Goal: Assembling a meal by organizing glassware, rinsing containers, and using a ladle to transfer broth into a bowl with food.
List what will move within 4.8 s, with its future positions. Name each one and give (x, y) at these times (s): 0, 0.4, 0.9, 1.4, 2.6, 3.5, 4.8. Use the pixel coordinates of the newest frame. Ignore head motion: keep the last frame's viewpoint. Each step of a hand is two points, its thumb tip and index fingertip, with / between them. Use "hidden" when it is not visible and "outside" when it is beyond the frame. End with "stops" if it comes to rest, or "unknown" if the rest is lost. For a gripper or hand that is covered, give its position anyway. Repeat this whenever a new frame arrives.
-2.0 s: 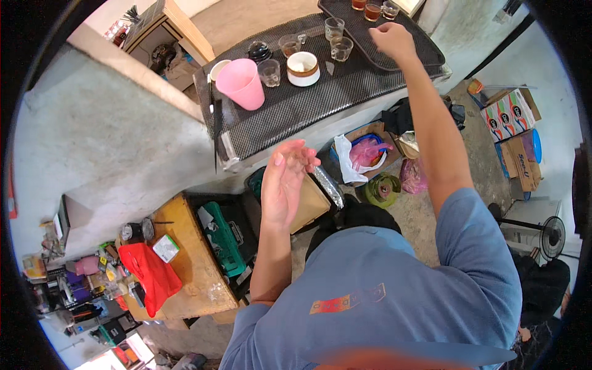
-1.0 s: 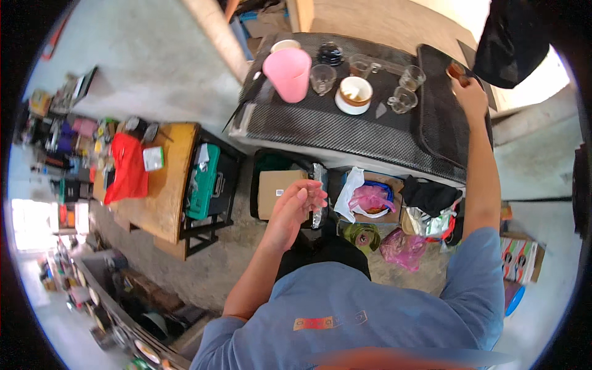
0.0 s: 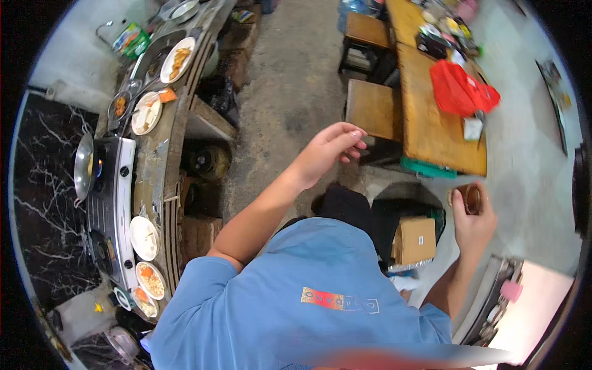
small clear tea glass: (469, 199) (310, 14) outside (165, 6) (170, 39) (147, 39) (134, 55)
left hand: (356, 133)/(366, 134) (298, 23)/(309, 34) (199, 4)/(208, 8) (136, 31)/(143, 41) (135, 55)/(138, 55) (129, 58)/(132, 60) (120, 68)/(125, 71)
right hand: (460, 193)/(472, 185) (304, 25)/(312, 11) (198, 10)/(201, 0) (167, 16)/(168, 11) (172, 45)/(179, 40) (152, 47)/(146, 44) (135, 64)/(134, 62)

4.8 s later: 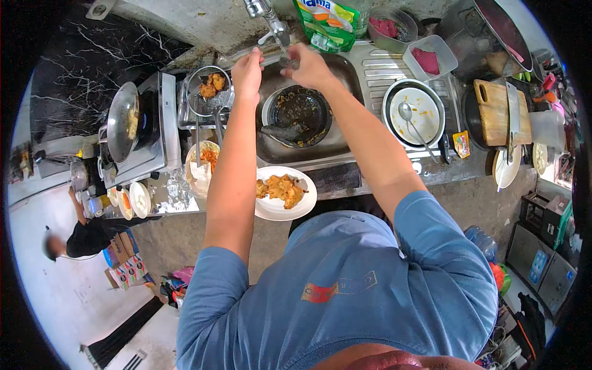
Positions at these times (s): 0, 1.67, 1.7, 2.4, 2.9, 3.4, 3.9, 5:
small clear tea glass: (290, 62) (349, 103) (350, 102) (344, 110) (375, 153) (355, 283) (261, 331) outside
chrome faucet handle: (267, 36) (266, 21) (269, 20) (277, 24) hidden hidden hidden hidden
left hand: (256, 48)/(262, 55) (272, 24)/(261, 31) (273, 24)/(261, 29) (315, 91)/(310, 92) (320, 117)/(321, 106) (393, 298)/(410, 279) (274, 313)/(283, 307) outside
right hand: (280, 70)/(293, 52) (346, 119)/(351, 103) (347, 119)/(351, 102) (341, 117)/(349, 100) (364, 160)/(384, 146) (349, 284)/(368, 293) (258, 332)/(263, 341) (218, 336)/(217, 334)

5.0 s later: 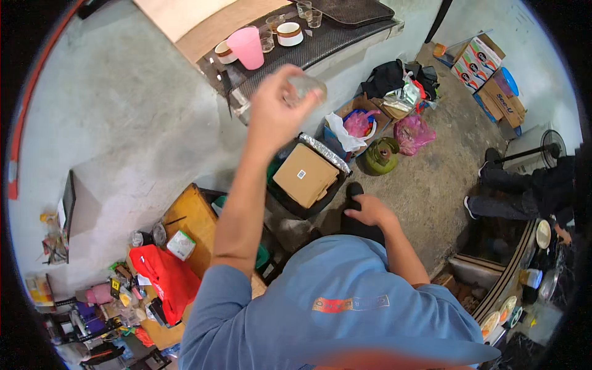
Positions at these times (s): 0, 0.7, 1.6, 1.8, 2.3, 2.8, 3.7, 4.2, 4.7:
small clear tea glass: (304, 92) (281, 17) hidden hidden (279, 21) stops
small clear tea glass: hidden outside outside outside outside (338, 38) outside outside outside
left hand: (314, 94)/(300, 77) (277, 20)/(265, 18) outside (311, 1)/outside outside (345, 48)/(328, 42) outside outside outside
right hand: (349, 213)/(351, 196) (391, 133)/(391, 127) (401, 142)/(401, 140) (409, 153)/(411, 150) (398, 127)/(396, 124) (363, 103)/(353, 110) outside outside outside

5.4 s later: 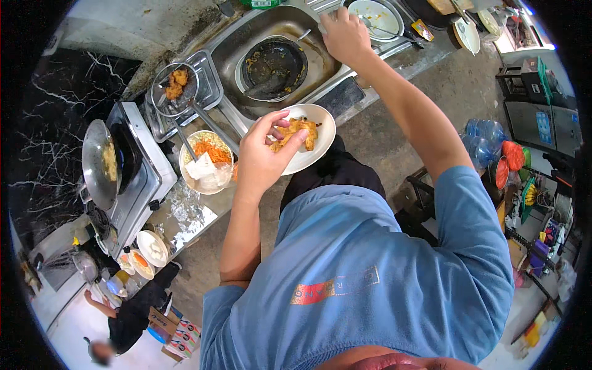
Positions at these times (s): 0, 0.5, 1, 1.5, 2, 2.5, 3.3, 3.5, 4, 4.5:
small clear tea glass: (331, 23) (379, 93) (395, 256) (327, 346) outside outside outside stops
left hand: (303, 135)/(290, 113) (346, 139)/(342, 115) (387, 270)/(415, 259) (323, 353)/(330, 355) outside outside outside outside outside outside
right hand: (323, 26)/(327, 13) (391, 83)/(378, 85) (402, 259)/(402, 247) (329, 350)/(332, 343) (283, 347)/(281, 341) (284, 357)/(284, 352) (275, 359)/(275, 354) (266, 354)/(266, 350) (251, 345)/(251, 341) (278, 369)/(281, 366)

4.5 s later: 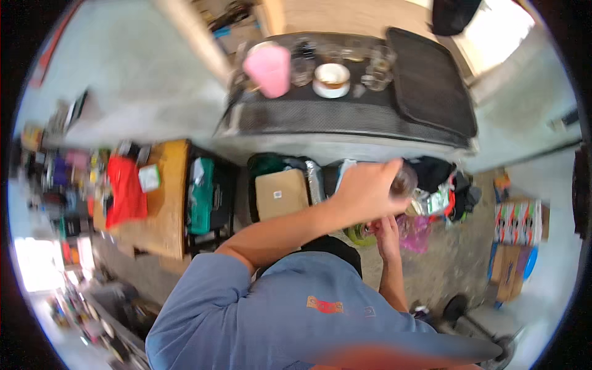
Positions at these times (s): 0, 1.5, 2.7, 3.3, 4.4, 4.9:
glass mug with dark dregs: (402, 180) (141, 339) (138, 364) (122, 305) (248, 328) (304, 286)
left hand: (407, 199)/(396, 170) (152, 353)/(153, 358) (145, 360)/(147, 361) (125, 314)/(125, 313) (246, 334)/(251, 312) (304, 294)/(315, 273)
right hand: (381, 216)/(375, 209) (135, 333)/(141, 337) (132, 363)/(136, 360) (122, 301)/(126, 300) (258, 328)/(266, 318) (312, 286)/(319, 273)

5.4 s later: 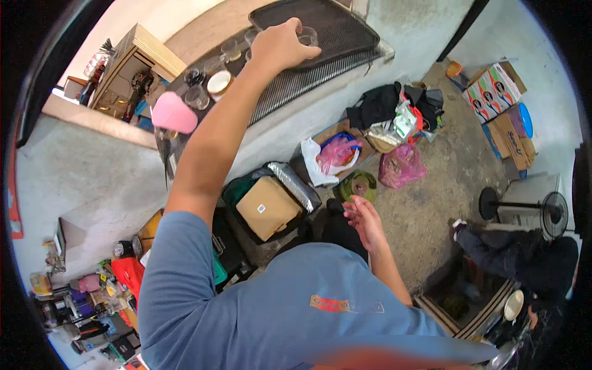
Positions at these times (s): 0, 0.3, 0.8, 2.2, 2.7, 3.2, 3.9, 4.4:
glass mug with dark dregs: (306, 39) (291, 27) (301, 15) hidden hidden hidden hidden hidden
left hand: (316, 53)/(295, 35) (301, 30)/(285, 21) (330, 38)/(315, 30) (306, 356)/(299, 357) outside outside outside outside
right hand: (358, 200)/(352, 197) (383, 178)/(377, 177) (372, 170)/(369, 175) (291, 343)/(291, 337) outside outside outside outside

